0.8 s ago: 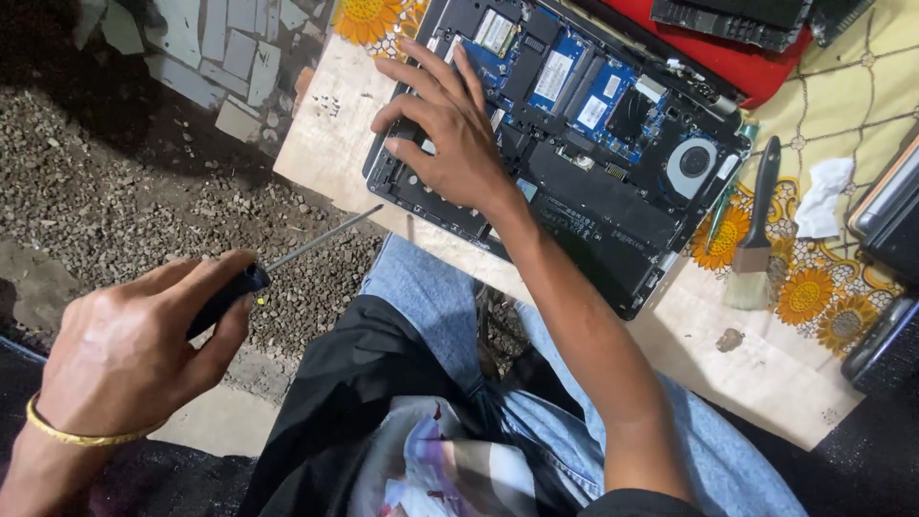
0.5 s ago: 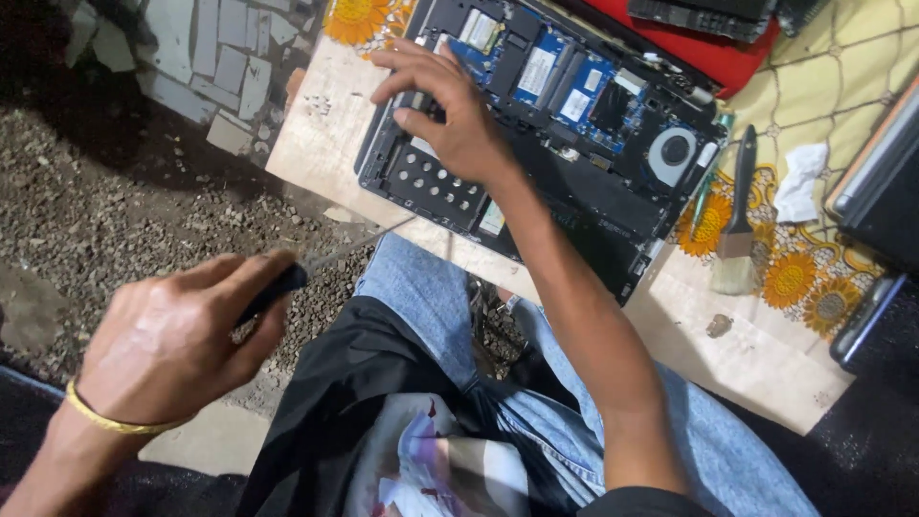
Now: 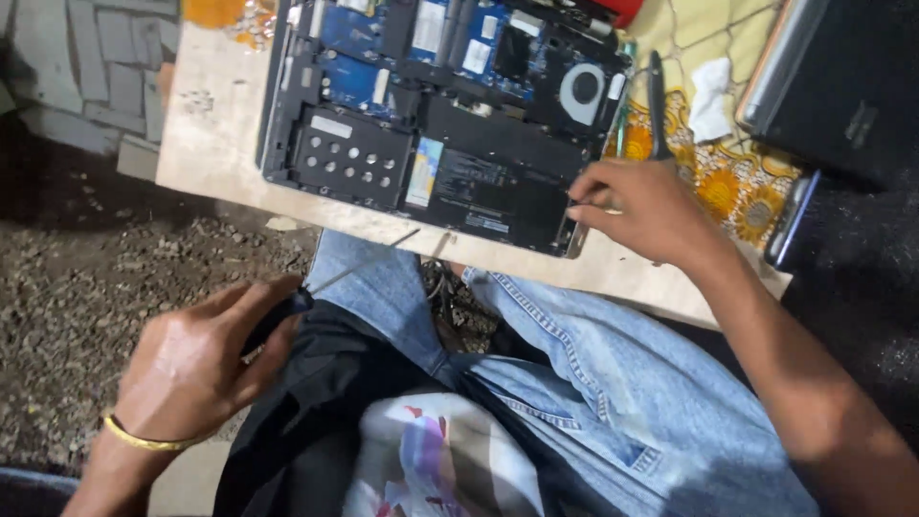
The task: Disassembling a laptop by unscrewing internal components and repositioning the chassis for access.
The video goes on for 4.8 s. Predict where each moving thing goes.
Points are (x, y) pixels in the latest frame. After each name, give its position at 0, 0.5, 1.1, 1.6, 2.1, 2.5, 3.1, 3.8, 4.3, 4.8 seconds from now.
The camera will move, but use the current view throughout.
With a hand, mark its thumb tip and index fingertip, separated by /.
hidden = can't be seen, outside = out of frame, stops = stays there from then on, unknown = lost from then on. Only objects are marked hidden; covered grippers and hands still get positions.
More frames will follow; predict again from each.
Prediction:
screwdriver with dark blue handle: (324, 286) (324, 259) (317, 279) (332, 285) (338, 289) (340, 284) (345, 301) (308, 298) (274, 295) (242, 255)
left hand: (288, 327)/(297, 279) (303, 292)/(291, 256) (293, 318)/(298, 279) (317, 320)/(318, 287) (324, 326)/(324, 293) (326, 318)/(326, 287) (330, 336)/(333, 295) (288, 346)/(288, 301) (253, 339)/(253, 289) (240, 284)/(229, 245)
right hand: (567, 216)/(567, 203) (585, 207)/(584, 195) (581, 206)/(585, 197) (591, 201)/(589, 196) (595, 200)/(591, 196) (489, 250)/(499, 145) (491, 245)/(496, 148) (497, 256)/(490, 156) (498, 249)/(494, 150) (505, 247)/(495, 144)

